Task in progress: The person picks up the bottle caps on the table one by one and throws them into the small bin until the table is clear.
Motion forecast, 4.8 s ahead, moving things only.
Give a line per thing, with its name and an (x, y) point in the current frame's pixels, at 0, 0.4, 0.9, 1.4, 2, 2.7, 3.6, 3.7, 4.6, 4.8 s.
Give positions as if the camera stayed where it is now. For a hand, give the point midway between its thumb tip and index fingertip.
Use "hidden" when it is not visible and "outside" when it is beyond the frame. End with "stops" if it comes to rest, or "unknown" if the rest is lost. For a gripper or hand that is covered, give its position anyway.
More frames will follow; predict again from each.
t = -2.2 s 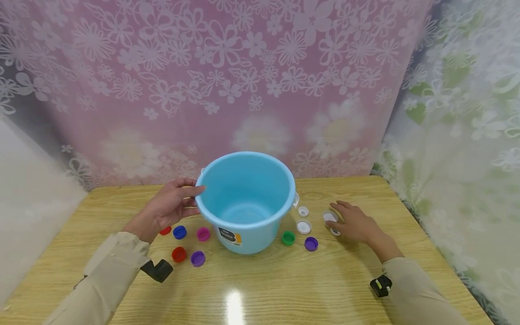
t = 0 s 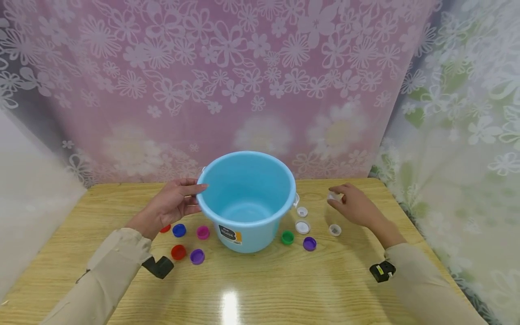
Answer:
white bottle cap: (333, 196) (333, 174) (310, 149) (279, 155) (253, 174) (249, 184) (250, 213) stops
right hand: (333, 195) (335, 173) (311, 150) (277, 156) (251, 175) (248, 184) (256, 180) (260, 178) (328, 177) (337, 187)

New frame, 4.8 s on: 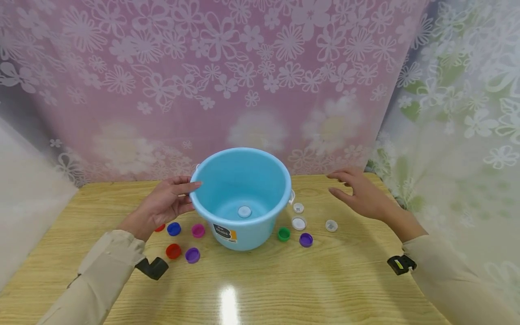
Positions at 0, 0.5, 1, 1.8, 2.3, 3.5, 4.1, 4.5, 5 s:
small white bottle cap with printed code: (331, 226) (331, 226) (332, 226) (332, 226) (331, 225) (336, 168) (301, 154) (281, 157) (259, 165)
right hand: (333, 184) (335, 213) (333, 227) (333, 227) (334, 225) (337, 168) (304, 155) (282, 159) (261, 166)

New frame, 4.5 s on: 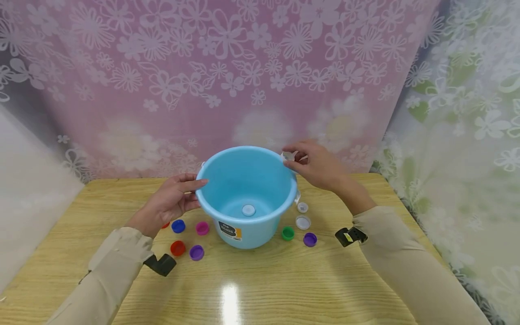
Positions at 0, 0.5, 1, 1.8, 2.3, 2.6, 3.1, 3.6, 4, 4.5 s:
small white bottle cap with printed code: (288, 157) (266, 164) (252, 169) (249, 172) (250, 174) (247, 202) stops
right hand: (288, 158) (267, 165) (253, 171) (250, 173) (251, 175) (252, 178) (267, 166) (309, 154) (327, 167) (318, 195)

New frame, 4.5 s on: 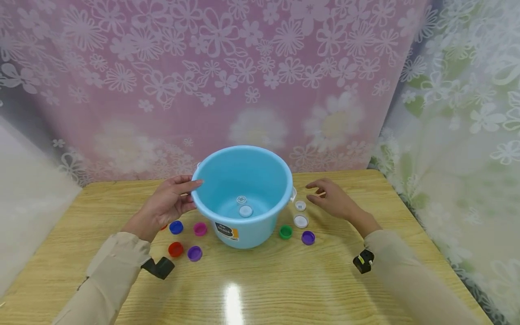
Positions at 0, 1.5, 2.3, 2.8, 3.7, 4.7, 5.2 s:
small white bottle cap: (301, 206) (300, 205) (299, 204) (309, 192) (325, 162) (301, 143) (278, 149)
right hand: (312, 191) (302, 204) (302, 204) (312, 192) (326, 161) (303, 145) (279, 151)

